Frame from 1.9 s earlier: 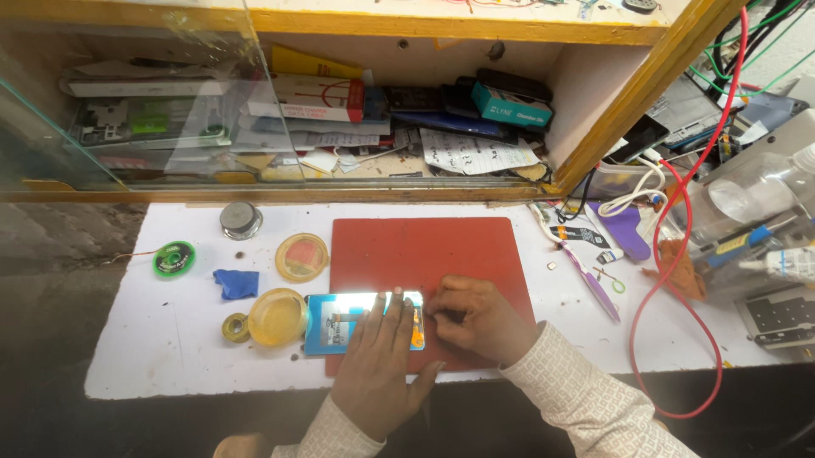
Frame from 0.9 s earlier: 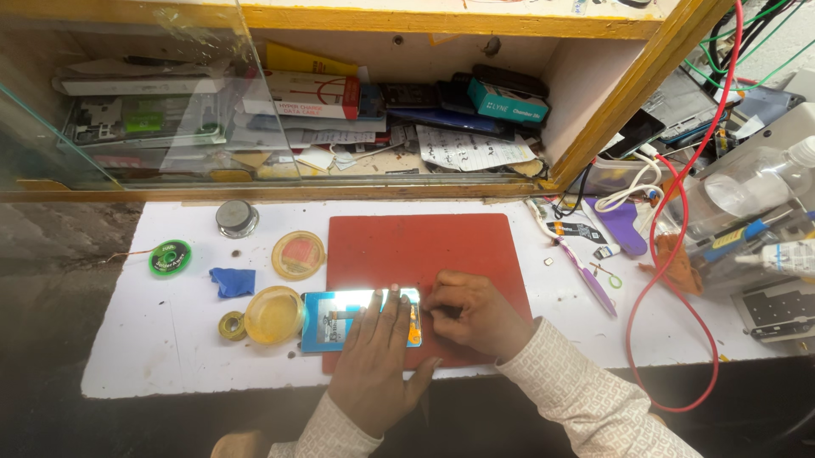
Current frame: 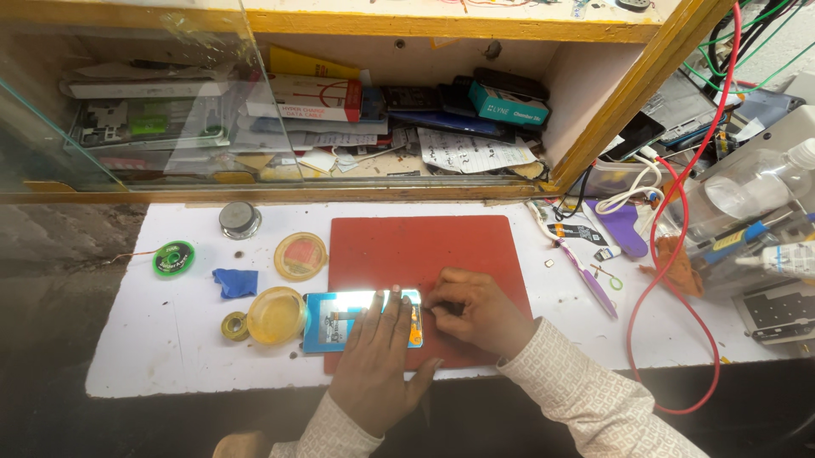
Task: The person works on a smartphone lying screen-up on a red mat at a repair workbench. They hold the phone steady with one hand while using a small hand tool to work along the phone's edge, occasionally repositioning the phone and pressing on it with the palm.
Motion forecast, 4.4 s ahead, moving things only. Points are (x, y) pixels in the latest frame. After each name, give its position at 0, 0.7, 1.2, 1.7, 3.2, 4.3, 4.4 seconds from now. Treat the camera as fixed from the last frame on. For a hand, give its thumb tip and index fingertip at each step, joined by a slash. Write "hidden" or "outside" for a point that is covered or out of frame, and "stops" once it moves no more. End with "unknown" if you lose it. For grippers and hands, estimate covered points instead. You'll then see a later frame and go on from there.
purple and white toothbrush: (582, 268) (582, 268) (582, 268) (582, 268) (582, 268) (570, 249) (577, 235)
small thin metal blade: (425, 307) (425, 302) (425, 309) (423, 311) hidden (523, 262) (523, 262)
right hand: (437, 315)/(429, 306) (440, 311)/(430, 301) (440, 316)/(430, 310) (439, 317)/(429, 310) (435, 315)/(420, 285) (573, 259)/(578, 240) (576, 259)/(577, 240)

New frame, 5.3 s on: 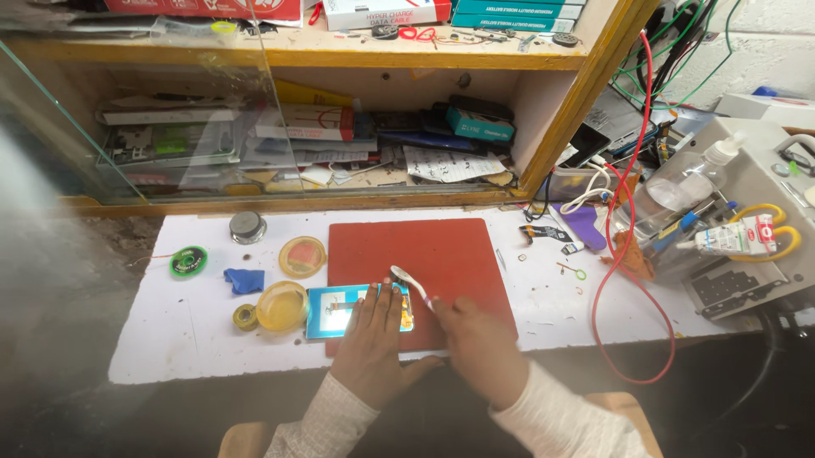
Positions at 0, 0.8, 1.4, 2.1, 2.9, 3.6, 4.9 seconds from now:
purple and white toothbrush: (429, 302) (435, 303) (468, 275) (424, 313) (471, 279) (544, 237) (558, 256)
small thin metal blade: (500, 258) (500, 258) (500, 258) (500, 258) (500, 258) (500, 258) (526, 324)
right hand: (457, 335)/(438, 301) (477, 309)/(460, 291) (493, 289)/(487, 278) (435, 354)/(431, 330) (477, 301)/(468, 285) (523, 255)/(528, 246) (538, 333)/(526, 309)

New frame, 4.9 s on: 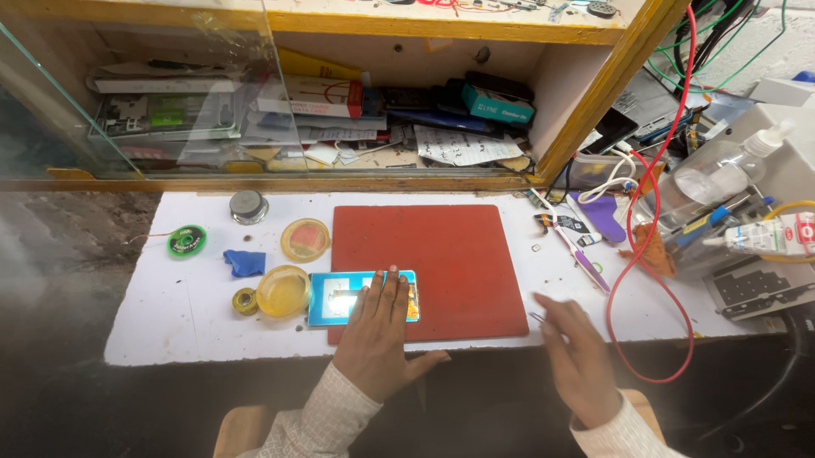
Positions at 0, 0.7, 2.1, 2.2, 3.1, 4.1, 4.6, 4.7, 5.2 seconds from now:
small thin metal blade: (536, 317) (434, 281) (422, 277) (424, 279) (424, 299) (422, 287) (424, 294) (422, 287) (423, 296)
left hand: (445, 358)/(397, 279) (448, 369)/(401, 288) stops
right hand: (547, 326)/(535, 300) (443, 288)/(449, 283) (439, 287)/(429, 279) (441, 288)/(431, 281) (442, 309)/(432, 302) (439, 299)/(430, 289) (442, 306)/(430, 296) (440, 300)/(430, 289) (442, 310)/(428, 298)

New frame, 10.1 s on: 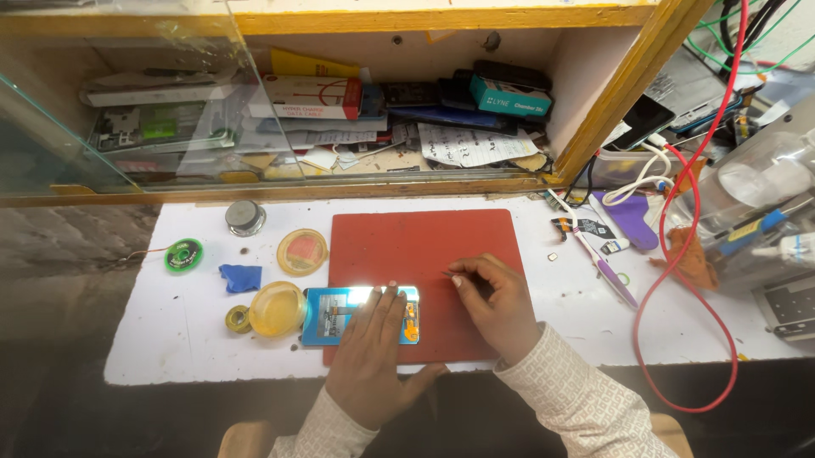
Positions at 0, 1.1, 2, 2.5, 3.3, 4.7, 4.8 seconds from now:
small thin metal blade: (447, 272) (426, 310) (428, 307) (429, 304) (429, 311) (430, 305) (429, 302)
left hand: (442, 367)/(399, 294) (418, 346)/(407, 307) stops
right hand: (457, 278)/(451, 271) (440, 316)/(436, 308) (443, 312)/(437, 305) (446, 306)/(437, 302) (450, 315)/(436, 311) (446, 309)/(434, 303) (448, 309)/(436, 301)

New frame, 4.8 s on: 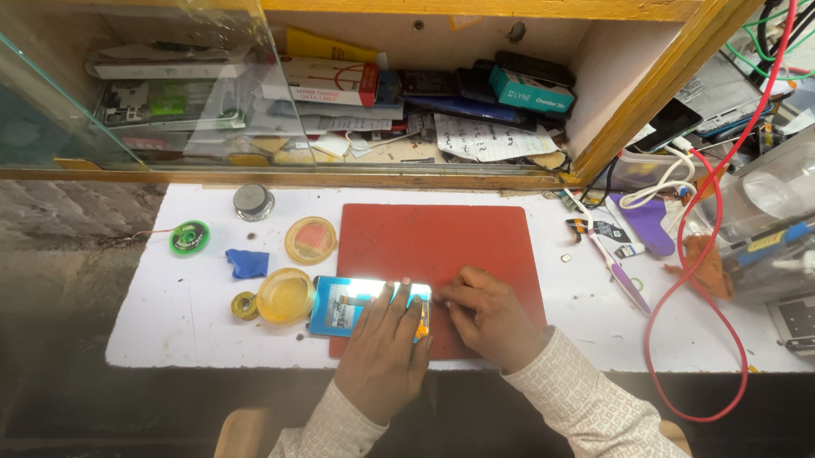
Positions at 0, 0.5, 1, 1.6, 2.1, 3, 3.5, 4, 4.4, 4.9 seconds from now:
small thin metal blade: (436, 296) (434, 303) (434, 307) (436, 291) (436, 304) (435, 314) (436, 317) (437, 300) (437, 293) (437, 291)
right hand: (454, 305)/(442, 296) (452, 312)/(439, 302) (451, 314)/(438, 307) (452, 295)/(444, 289) (453, 310)/(443, 303) (455, 321)/(443, 312) (456, 326)/(440, 314) (454, 306)/(448, 299) (452, 298)/(445, 291) (454, 297)/(446, 291)

